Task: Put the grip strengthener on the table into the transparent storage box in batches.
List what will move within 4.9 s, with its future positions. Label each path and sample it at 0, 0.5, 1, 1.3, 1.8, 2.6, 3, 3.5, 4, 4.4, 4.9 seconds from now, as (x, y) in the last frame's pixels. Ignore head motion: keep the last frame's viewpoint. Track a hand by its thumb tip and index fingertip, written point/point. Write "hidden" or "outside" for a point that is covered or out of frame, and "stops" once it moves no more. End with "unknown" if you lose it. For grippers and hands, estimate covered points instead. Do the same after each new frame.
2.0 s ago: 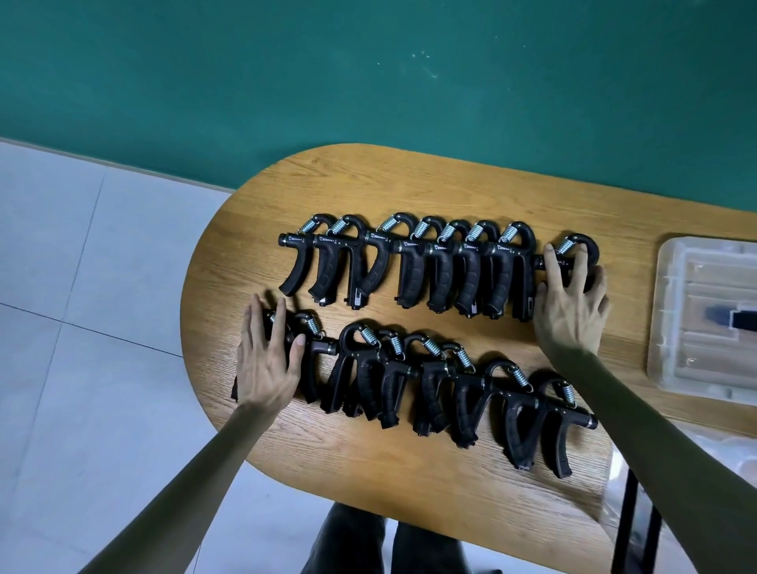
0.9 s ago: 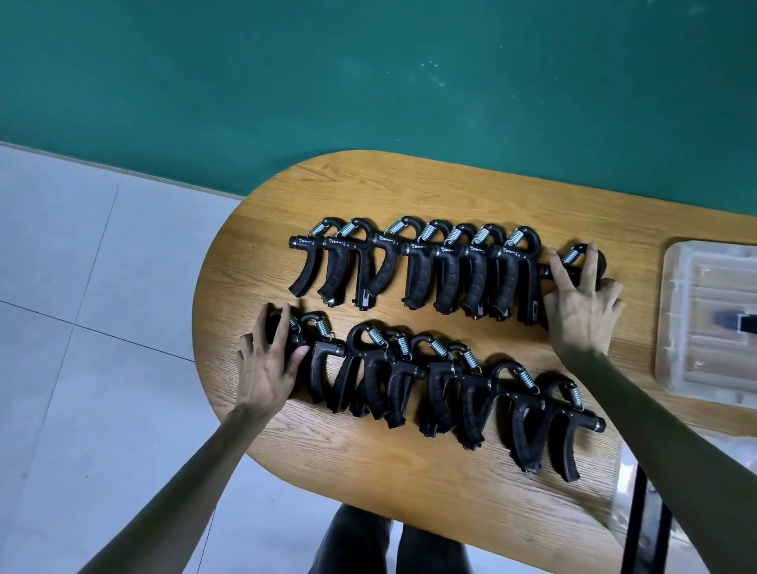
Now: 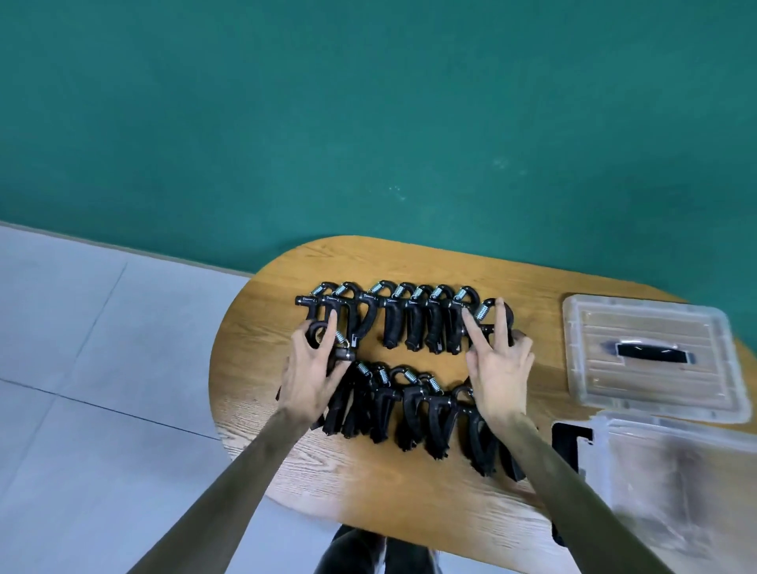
black grip strengthener: (493, 338) (541, 394) (711, 489) outside (726, 508) (663, 488) (662, 489) (669, 484) stops
black grip strengthener: (315, 361) (409, 385) (590, 481) (685, 529) (635, 503) (595, 483) (604, 484) stops
left hand: (346, 361)/(329, 308) (447, 393)/(435, 326) (644, 492)/(639, 409) (752, 541)/(734, 459) (687, 509)/(662, 447) (635, 479)/(613, 432) (644, 488)/(607, 432) (693, 484)/(655, 440) (580, 446)/(552, 404) (398, 408)/(381, 373) (338, 385)/(322, 355)
right hand: (482, 349)/(471, 310) (527, 414)/(529, 361) (699, 514)/(729, 458) outside (739, 531)/(729, 478) (684, 514)/(667, 451) (689, 528)/(664, 453) (737, 503)/(726, 482) (622, 435)/(620, 396) (487, 384)/(495, 353) (448, 348)/(455, 317)

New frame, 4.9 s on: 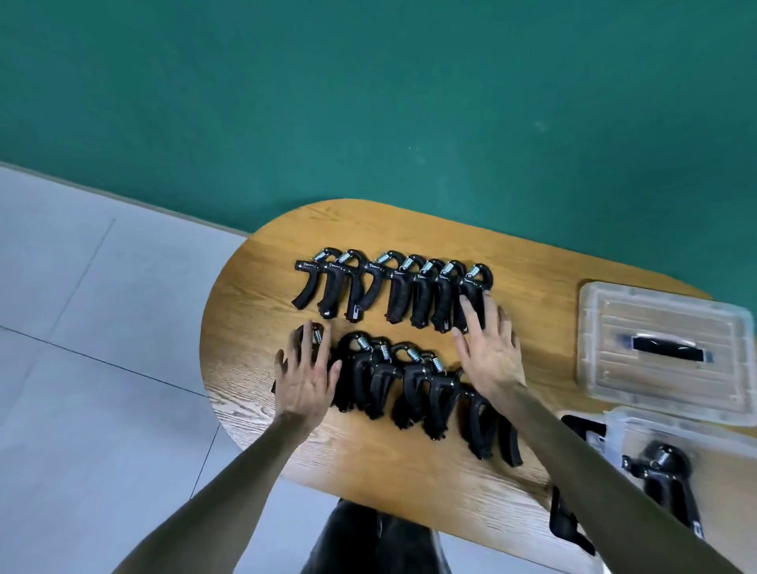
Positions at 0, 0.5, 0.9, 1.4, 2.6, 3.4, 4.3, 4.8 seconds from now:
black grip strengthener: (475, 296) (475, 296) (475, 296) (475, 297) (510, 343) (745, 483) (710, 504) (678, 489)
black grip strengthener: (302, 361) (302, 361) (302, 361) (305, 360) (361, 334) (631, 446) (617, 475) (601, 470)
left hand: (338, 360)/(322, 326) (327, 361)/(319, 330) (324, 358)/(312, 325) (323, 361)/(312, 326) (388, 329)/(370, 287) (666, 468)/(672, 407) (655, 491)/(649, 444) (630, 473)/(640, 433)
right hand: (457, 330)/(468, 297) (451, 304)/(464, 274) (458, 295)/(466, 265) (463, 289)/(468, 261) (497, 347)/(496, 307) (736, 495)/outside (728, 511)/(722, 471) (680, 490)/(680, 455)

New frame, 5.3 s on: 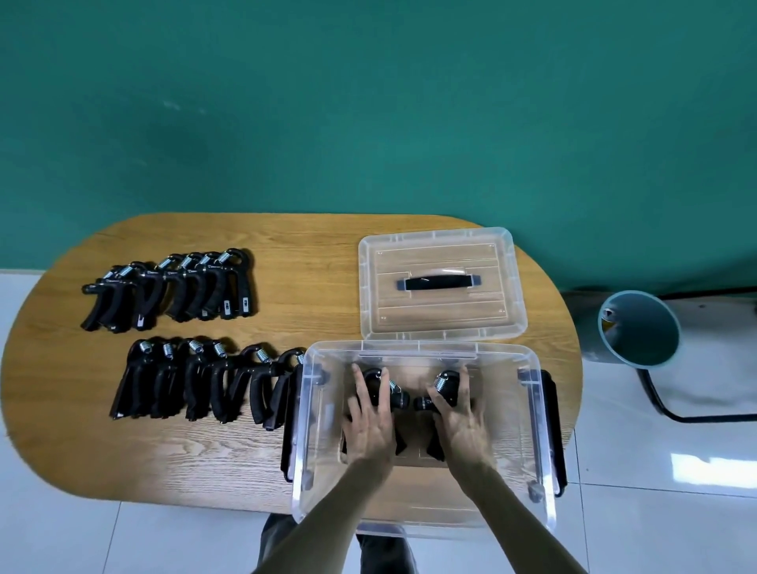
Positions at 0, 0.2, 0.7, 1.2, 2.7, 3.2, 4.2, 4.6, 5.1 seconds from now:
black grip strengthener: (237, 283) (237, 283) (237, 283) (237, 283) (237, 283) (237, 283) (227, 286) (208, 291) (200, 316)
black grip strengthener: (136, 376) (136, 376) (136, 376) (136, 376) (136, 376) (136, 376) (126, 377) (102, 364) (88, 347)
left hand: (369, 436)/(376, 369) (385, 421)/(378, 370) (385, 394)/(370, 358) (188, 353)/(168, 322) (144, 357)/(122, 331) (144, 353)/(130, 332) (147, 352)/(121, 329) (129, 341)/(97, 313) (123, 327)/(88, 288)
right hand: (453, 409)/(434, 377) (429, 409)/(428, 375) (401, 394)/(404, 364) (210, 346)/(224, 303) (188, 292)/(204, 263) (210, 284)/(209, 250) (217, 283)/(198, 252) (206, 296)/(169, 260) (203, 327)/(160, 280)

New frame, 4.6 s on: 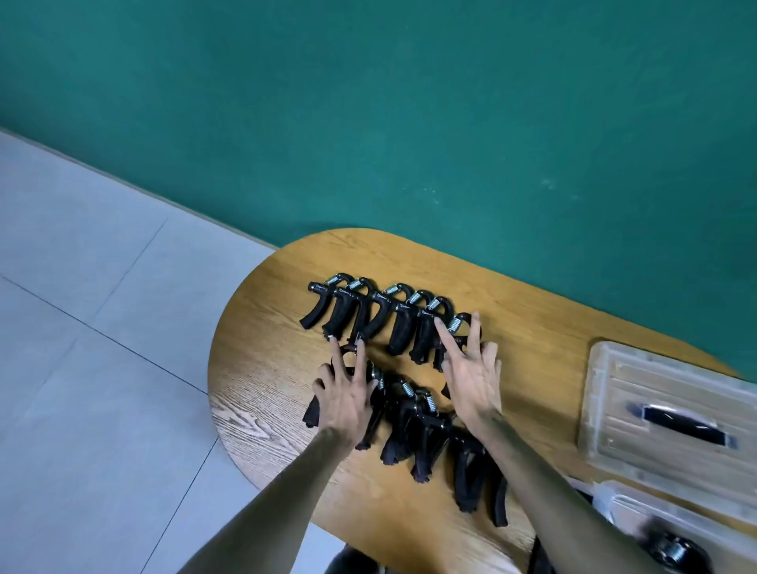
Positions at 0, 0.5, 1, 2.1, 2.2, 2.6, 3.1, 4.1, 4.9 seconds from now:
black grip strengthener: (462, 354) (516, 405) (702, 527) outside outside outside outside outside outside
black grip strengthener: (342, 386) (401, 392) (561, 499) (598, 558) (592, 554) (582, 545) (603, 559) (609, 544) (609, 544)
left hand: (374, 374)/(356, 337) (436, 393)/(417, 343) (628, 521)/(611, 453) outside/(649, 520) (660, 573)/(642, 517) (640, 564)/(636, 512) outside/(647, 522) (473, 494)/(451, 432) (396, 401)/(375, 367)
right hand: (461, 359)/(447, 315) (513, 425)/(506, 370) outside/(745, 517) outside/(724, 571) outside/(704, 565) outside/(690, 557) outside/(712, 561) (553, 497)/(555, 435) (444, 365)/(450, 334)

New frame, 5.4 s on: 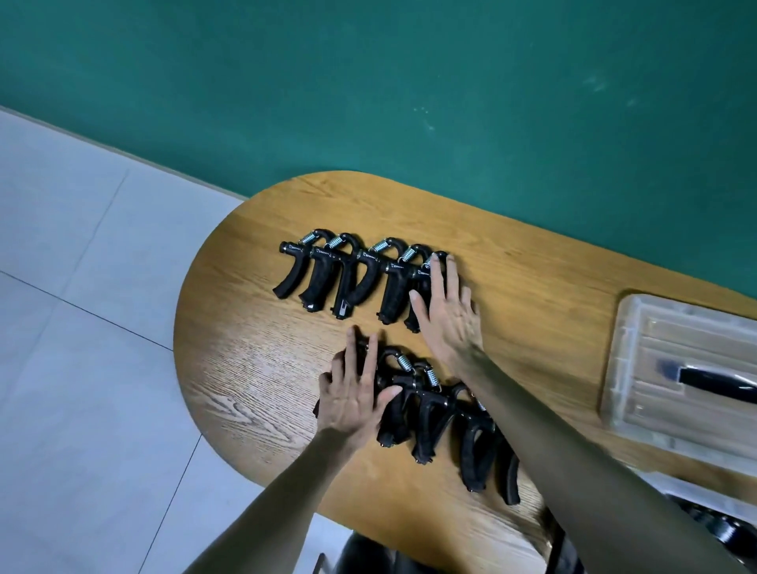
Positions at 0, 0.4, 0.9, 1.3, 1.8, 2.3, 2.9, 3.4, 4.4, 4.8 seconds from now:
black grip strengthener: (432, 292) (431, 291) (453, 312) (480, 337) (612, 446) outside outside outside (739, 567) (739, 567)
black grip strengthener: (355, 381) (353, 379) (358, 382) (365, 384) (467, 448) outside outside (643, 545) (643, 530) (643, 530)
left hand: (398, 384)/(369, 336) (379, 382)/(358, 339) (387, 388)/(364, 342) (398, 385)/(365, 336) (519, 461)/(479, 390) outside outside (689, 558)/(667, 496) outside/(756, 551) outside/(722, 537)
right hand: (415, 291)/(439, 256) (419, 293)/(425, 250) (446, 316)/(442, 271) (470, 351)/(468, 302) (591, 477)/(613, 418) outside outside outside/(747, 553) outside outside

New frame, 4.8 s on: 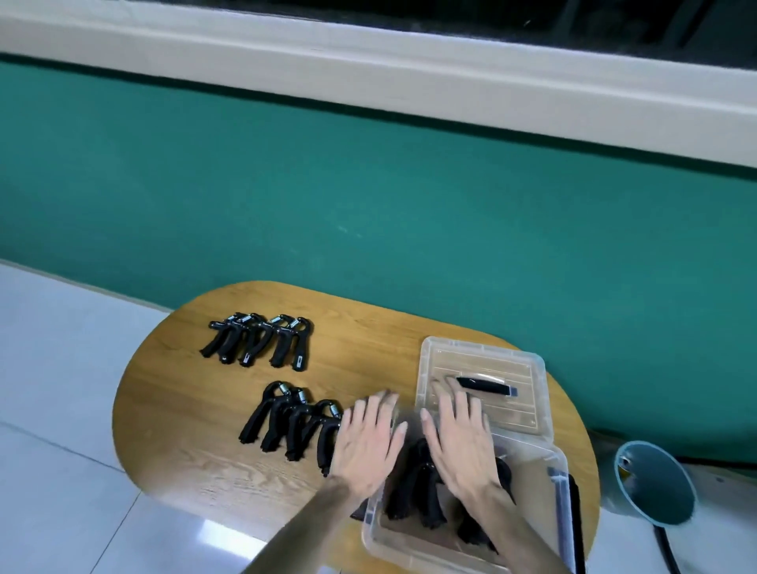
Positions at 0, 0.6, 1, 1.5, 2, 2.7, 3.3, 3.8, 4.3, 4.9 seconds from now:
black grip strengthener: (292, 342) (292, 342) (292, 342) (292, 342) (292, 342) (308, 341) (332, 359) (398, 413) (505, 479) (495, 493)
black grip strengthener: (269, 414) (269, 414) (269, 414) (269, 414) (269, 414) (266, 401) (262, 386) (323, 405) (426, 467) (430, 477)
left hand: (401, 422)/(391, 400) (268, 420)/(253, 389) (279, 410)/(266, 380) (286, 403)/(271, 375) (281, 401)/(271, 376) (278, 393)/(270, 370) (278, 380)/(267, 348) (338, 404)/(329, 361) (444, 471)/(437, 419) (443, 474)/(437, 430)
right hand: (427, 411)/(435, 385) (306, 385)/(321, 367) (295, 359)/(306, 341) (284, 345)/(294, 323) (280, 349)/(284, 320) (301, 351)/(290, 324) (322, 376)/(316, 339) (381, 433)/(380, 390) (489, 497)/(492, 449) (491, 502)/(492, 463)

